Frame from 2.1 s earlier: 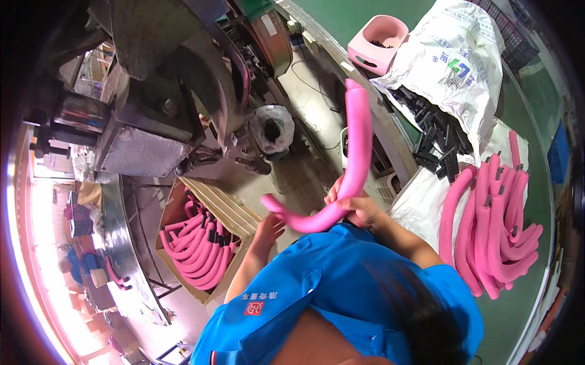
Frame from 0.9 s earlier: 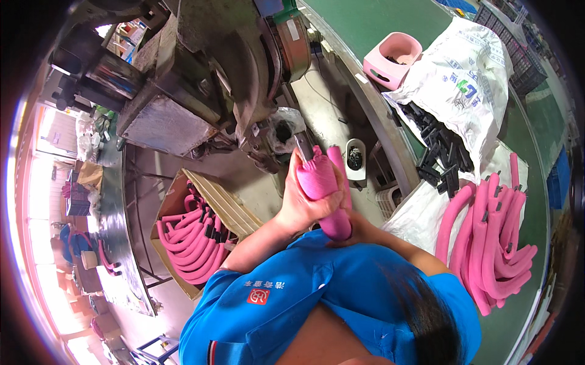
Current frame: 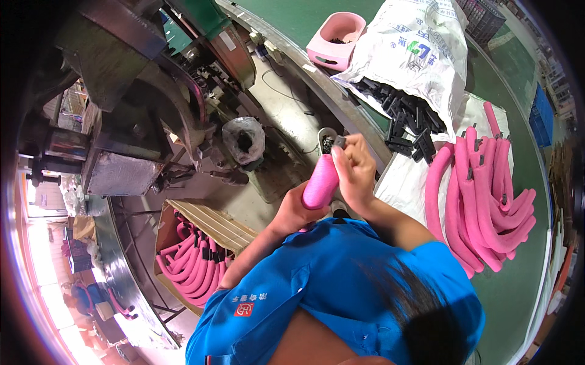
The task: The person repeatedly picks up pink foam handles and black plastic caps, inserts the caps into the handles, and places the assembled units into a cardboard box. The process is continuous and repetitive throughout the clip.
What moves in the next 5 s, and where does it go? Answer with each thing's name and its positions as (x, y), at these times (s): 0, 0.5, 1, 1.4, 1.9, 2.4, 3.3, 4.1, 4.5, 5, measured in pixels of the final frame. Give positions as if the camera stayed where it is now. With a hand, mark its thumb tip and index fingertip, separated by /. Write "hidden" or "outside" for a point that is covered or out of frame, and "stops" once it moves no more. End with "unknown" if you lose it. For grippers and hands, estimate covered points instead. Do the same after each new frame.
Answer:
pink foam handle: (318, 190) (308, 189) (305, 201) (295, 205) (291, 228) (243, 208) (230, 201) (228, 198) (229, 229) (241, 239)
black plastic cap: hidden hidden hidden (328, 146) (314, 179) (239, 159) (238, 153) (241, 145) (228, 184) (238, 194)
left hand: (328, 210)/(326, 192) (315, 209)/(311, 191) (311, 219)/(306, 199) (300, 222)/(293, 202) (293, 240)/(288, 229) (250, 226)/(240, 215) (240, 218)/(236, 207) (236, 218)/(232, 204) (236, 247)/(232, 235) (251, 255)/(245, 246)
right hand: (332, 153)/(337, 158) (369, 138)/(368, 141) (403, 138)/(407, 132) (344, 135)/(348, 144) (306, 157)/(322, 161) (229, 144)/(241, 144) (235, 135)/(238, 127) (252, 129)/(251, 122) (253, 136)/(248, 134) (248, 137)/(246, 138)

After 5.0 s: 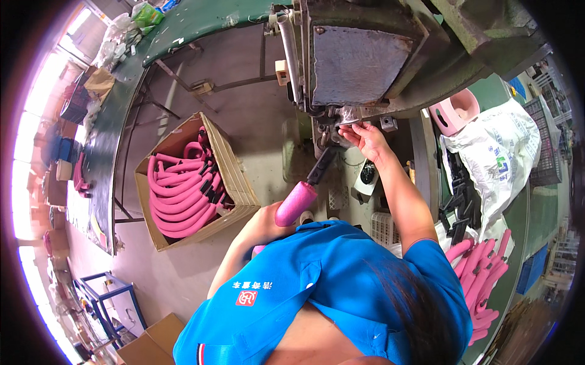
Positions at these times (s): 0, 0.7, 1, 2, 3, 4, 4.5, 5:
pink foam handle: (292, 207) (291, 223) (291, 226) (296, 224) (288, 237) (232, 221) hidden hidden
pink foam handle: (458, 250) (458, 250) (458, 250) (458, 250) (458, 250) (458, 250) (458, 250) (434, 274)
black plastic cap: (322, 165) (313, 179) (311, 181) (325, 183) (317, 194) (271, 197) hidden hidden
left hand: (296, 228)/(290, 215) (297, 245)/(291, 232) (297, 246)/(290, 234) (301, 243)/(295, 228) (293, 254)/(290, 235) (238, 225)/(235, 213) (237, 202)/(233, 187) (275, 191)/(279, 178)
right hand: (353, 124)/(350, 123) (342, 128)/(338, 126) (332, 122)/(332, 123) (358, 149)/(349, 141) (351, 152)/(348, 172) (324, 196)/(323, 210) (376, 218)/(381, 220) (424, 277)/(432, 282)

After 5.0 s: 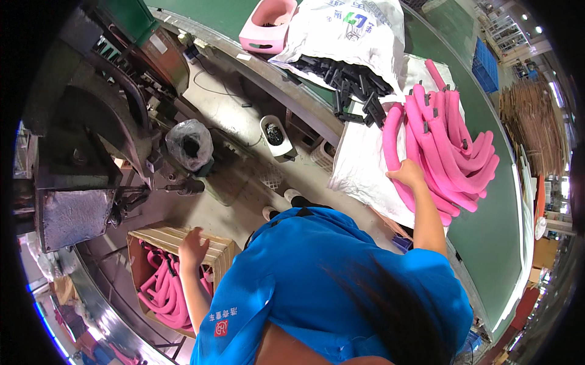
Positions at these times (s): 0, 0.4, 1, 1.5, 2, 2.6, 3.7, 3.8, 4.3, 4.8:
pink foam handle: (393, 164) (315, 148) (184, 242) (162, 298) (153, 322) (158, 309) (127, 275) (133, 269) (138, 268) (138, 276)
black plastic cap: hidden hidden hidden (267, 137) (226, 173) (209, 191) (169, 177) (171, 176) (174, 178) (175, 173)
left hand: (207, 241)/(201, 230) (294, 182)/(280, 142) (237, 242)/(221, 219) (243, 250)/(225, 230) (236, 262)/(218, 246) (240, 259)/(223, 243) (204, 223)/(192, 215) (207, 220)/(197, 214) (206, 225)/(200, 219) (199, 224)/(193, 217)
right hand: (388, 174)/(400, 170) (310, 200)/(325, 184) (348, 116)/(351, 105) (266, 128)/(261, 129) (214, 153)/(218, 164) (200, 159)/(202, 169) (162, 158)/(156, 147) (162, 159)/(157, 147) (228, 135)/(224, 137) (222, 152)/(220, 149)

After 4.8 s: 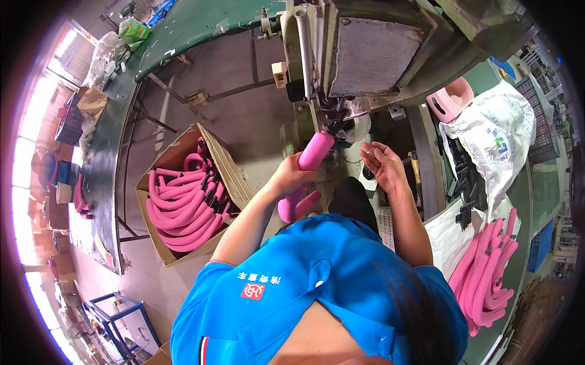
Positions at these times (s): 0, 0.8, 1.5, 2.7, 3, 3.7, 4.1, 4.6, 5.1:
pink foam handle: (311, 158) (292, 191) (320, 213) (420, 186) (431, 193) (423, 196) (414, 195) (424, 201) (417, 213)
black plastic cap: (335, 126) (336, 161) (366, 212) hidden hidden hidden hidden hidden (419, 162)
left hand: (313, 177)/(310, 167) (288, 210)/(293, 188) (319, 221)/(322, 202) (413, 186)/(396, 134) (470, 185)/(475, 160) (451, 210)/(456, 169) (431, 221)/(430, 197) (454, 197)/(452, 185) (435, 225)/(435, 209)
right hand: (376, 149)/(373, 146) (347, 122)/(347, 122) (383, 173)/(356, 188) (393, 233)/(393, 227) (381, 241)/(383, 230) (380, 241)/(383, 229) (380, 228)/(385, 212) (381, 243)/(384, 225) (389, 252)/(387, 228)

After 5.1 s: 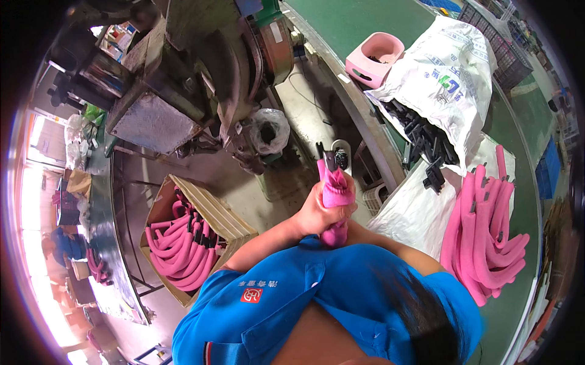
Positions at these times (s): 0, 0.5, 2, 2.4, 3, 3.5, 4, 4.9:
pink foam handle: (336, 203) (338, 232) (307, 216) (300, 211) (285, 205) (292, 216) (283, 215) (265, 225)
black plastic cap: (320, 150) (347, 145) hidden hidden hidden hidden hidden (236, 209)
black plastic cap: hidden hidden hidden hidden hidden (402, 137) (313, 157) (272, 186)
left hand: (354, 211)/(350, 193) (335, 251)/(353, 233) (320, 232)/(320, 198) (316, 231)/(306, 183) (299, 214)/(293, 189) (305, 225)/(302, 195) (297, 223)/(287, 196) (275, 226)/(268, 219)
right hand: (325, 248)/(317, 225) (351, 225)/(372, 225) (346, 181)/(341, 185) (307, 226)/(316, 182) (355, 147)/(355, 136) (396, 139)/(402, 143) (326, 142)/(319, 153) (276, 171)/(278, 180)

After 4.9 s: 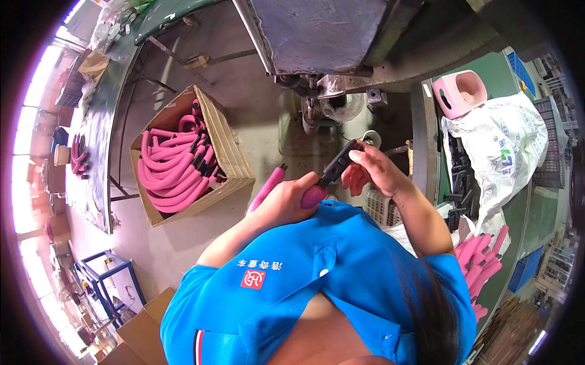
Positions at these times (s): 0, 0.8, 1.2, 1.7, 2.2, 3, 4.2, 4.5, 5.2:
pink foam handle: (309, 198) (318, 217) (314, 149) (301, 136) (297, 145) (294, 142) hidden hidden hidden
black plastic cap: (283, 166) (303, 169) hidden hidden hidden hidden hidden hidden hidden
black plastic cap: (339, 163) (347, 197) (333, 118) (317, 102) (320, 101) (334, 101) hidden hidden hidden
left hand: (319, 204)/(315, 193) (327, 225)/(323, 213) (323, 157)/(312, 141) (319, 137)/(304, 115) (292, 172)/(286, 151) (286, 167)/(281, 146) (232, 169)/(232, 143) (249, 175)/(252, 159) (325, 187)/(340, 174)
right hand: (354, 151)/(346, 159) (343, 175)/(364, 188) (337, 91)/(340, 96) (317, 69)/(318, 65) unknown

